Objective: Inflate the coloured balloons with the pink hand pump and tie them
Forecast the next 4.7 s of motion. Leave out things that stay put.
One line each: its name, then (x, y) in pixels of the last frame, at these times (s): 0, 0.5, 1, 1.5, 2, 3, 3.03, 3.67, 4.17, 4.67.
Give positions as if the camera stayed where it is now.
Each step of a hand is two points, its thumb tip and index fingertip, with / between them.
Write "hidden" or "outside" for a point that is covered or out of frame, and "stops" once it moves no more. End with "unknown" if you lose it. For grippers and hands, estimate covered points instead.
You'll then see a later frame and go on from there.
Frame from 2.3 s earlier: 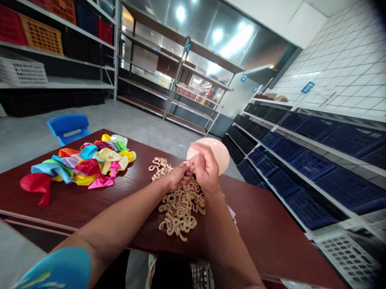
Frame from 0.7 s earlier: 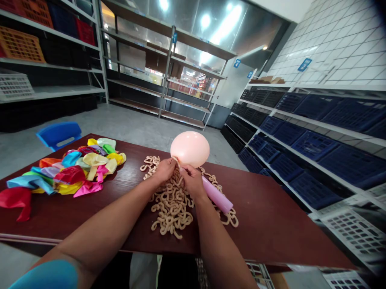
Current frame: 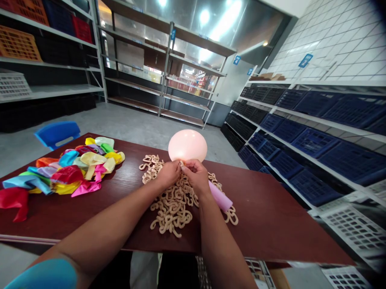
pale pink balloon: (188, 147) (184, 146) (184, 140) (186, 144) (186, 142) (179, 149) (180, 149) (182, 138) (174, 138) hidden
left hand: (182, 164)/(181, 170) (184, 167)/(181, 170) (182, 163)/(181, 168) (182, 163)/(181, 169) (186, 167)/(184, 173) (189, 177)/(183, 181) (189, 176)/(184, 180) (186, 148)/(177, 153) (131, 148)/(124, 151) (104, 154)/(99, 157)
right hand: (184, 167)/(185, 164) (184, 166)/(187, 168) (185, 166)/(185, 166) (186, 165)/(184, 162) (196, 162)/(194, 163) (199, 163)/(198, 165) (199, 162)/(198, 165) (189, 163)/(193, 159) (187, 163)/(189, 160) (185, 165)/(188, 161)

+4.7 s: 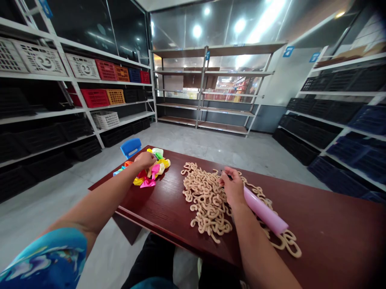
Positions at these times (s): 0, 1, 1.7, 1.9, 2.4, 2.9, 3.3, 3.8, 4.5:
pale yellow balloon: hidden (214, 168) (193, 161) (187, 160) (180, 161) (182, 162) (182, 165) (175, 166) (166, 156)
pink hand pump: (261, 209) (261, 209) (261, 209) (241, 191) (235, 185) (219, 188) (213, 183) (209, 178) (226, 180)
left hand: (158, 160)/(155, 162) (205, 163)/(203, 163) (200, 162)/(203, 161) (194, 159)/(195, 155) (191, 161)/(189, 154) (193, 161)/(191, 155) (197, 161)/(191, 156) (183, 153)/(189, 159) (175, 150)/(176, 159)
right hand: (222, 172)/(225, 168) (215, 173)/(221, 168) (223, 174)/(227, 165) (234, 180)/(238, 176) (239, 197)/(244, 185) (226, 200)/(228, 184) (220, 194)/(223, 179) (214, 186)/(217, 171) (238, 195)/(238, 180)

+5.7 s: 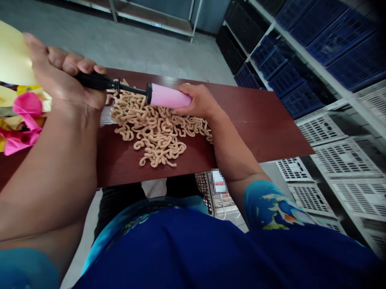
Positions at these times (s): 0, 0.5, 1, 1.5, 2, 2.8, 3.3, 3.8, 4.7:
pale yellow balloon: (13, 55) outside outside outside outside outside outside hidden outside
pink hand pump: (162, 96) (152, 89) (163, 92) (153, 93) (162, 93) (162, 93) (156, 97) (161, 89) (159, 88)
left hand: (26, 35)/(56, 68) outside/(53, 42) outside/(23, 27) outside/(73, 55) outside/(26, 49) outside/(0, 38) (41, 14)/(67, 62) unknown
right hand: (176, 112)/(175, 95) (171, 112)/(169, 90) (178, 108)/(178, 95) (170, 107)/(170, 94) (179, 105)/(179, 94) (179, 103)/(177, 93) (172, 107)/(170, 94) (176, 100)/(175, 88) (176, 99)/(175, 84)

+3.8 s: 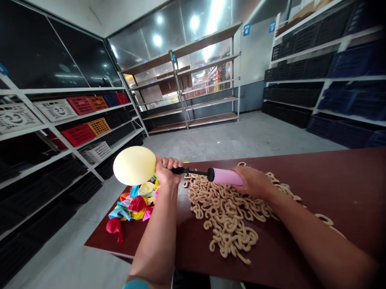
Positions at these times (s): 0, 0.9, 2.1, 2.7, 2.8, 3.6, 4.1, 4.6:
pale yellow balloon: (134, 165) (150, 166) (134, 170) (153, 165) (149, 168) (154, 167) (135, 174) (154, 168)
pink hand pump: (222, 176) (220, 175) (225, 174) (216, 180) (214, 179) (217, 179) (227, 174) (218, 179)
left hand: (159, 155)/(165, 169) (173, 156)/(178, 169) (159, 157)/(165, 169) (178, 159)/(182, 172) (174, 158)/(180, 172) (179, 159)/(184, 173) (162, 160)/(166, 171) (179, 161)/(183, 173)
right hand: (236, 183)/(233, 174) (235, 182)/(232, 171) (240, 180)/(237, 171) (227, 187)/(227, 179) (228, 187)/(227, 177) (232, 185)/(230, 176) (243, 179)/(240, 171) (231, 185)/(230, 176)

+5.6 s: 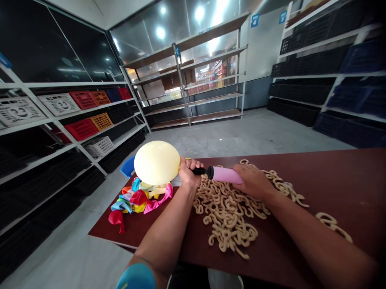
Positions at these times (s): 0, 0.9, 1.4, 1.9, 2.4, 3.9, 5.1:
pale yellow balloon: (157, 163) (151, 162) (134, 164) (147, 163) (137, 165) (150, 164) (148, 167)
left hand: (183, 156)/(187, 168) (179, 155)/(183, 168) (163, 155)/(167, 166) (177, 155)/(182, 167) (168, 154)/(173, 166) (179, 156)/(183, 167) (183, 156)/(185, 168)
right hand: (235, 181)/(233, 172) (233, 182)/(232, 175) (241, 177)/(239, 168) (234, 181)/(232, 173) (241, 177)/(238, 168) (236, 181)/(235, 172) (224, 186)/(224, 163)

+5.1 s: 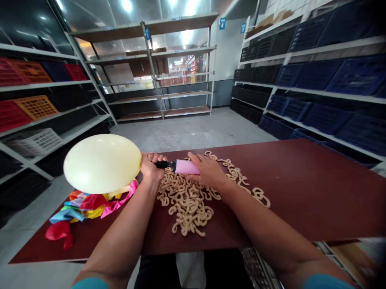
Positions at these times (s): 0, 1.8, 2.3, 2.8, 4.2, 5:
pale yellow balloon: (103, 164) hidden (247, 139) (200, 133) (163, 134) (179, 141)
pink hand pump: (185, 167) hidden (216, 181) stops

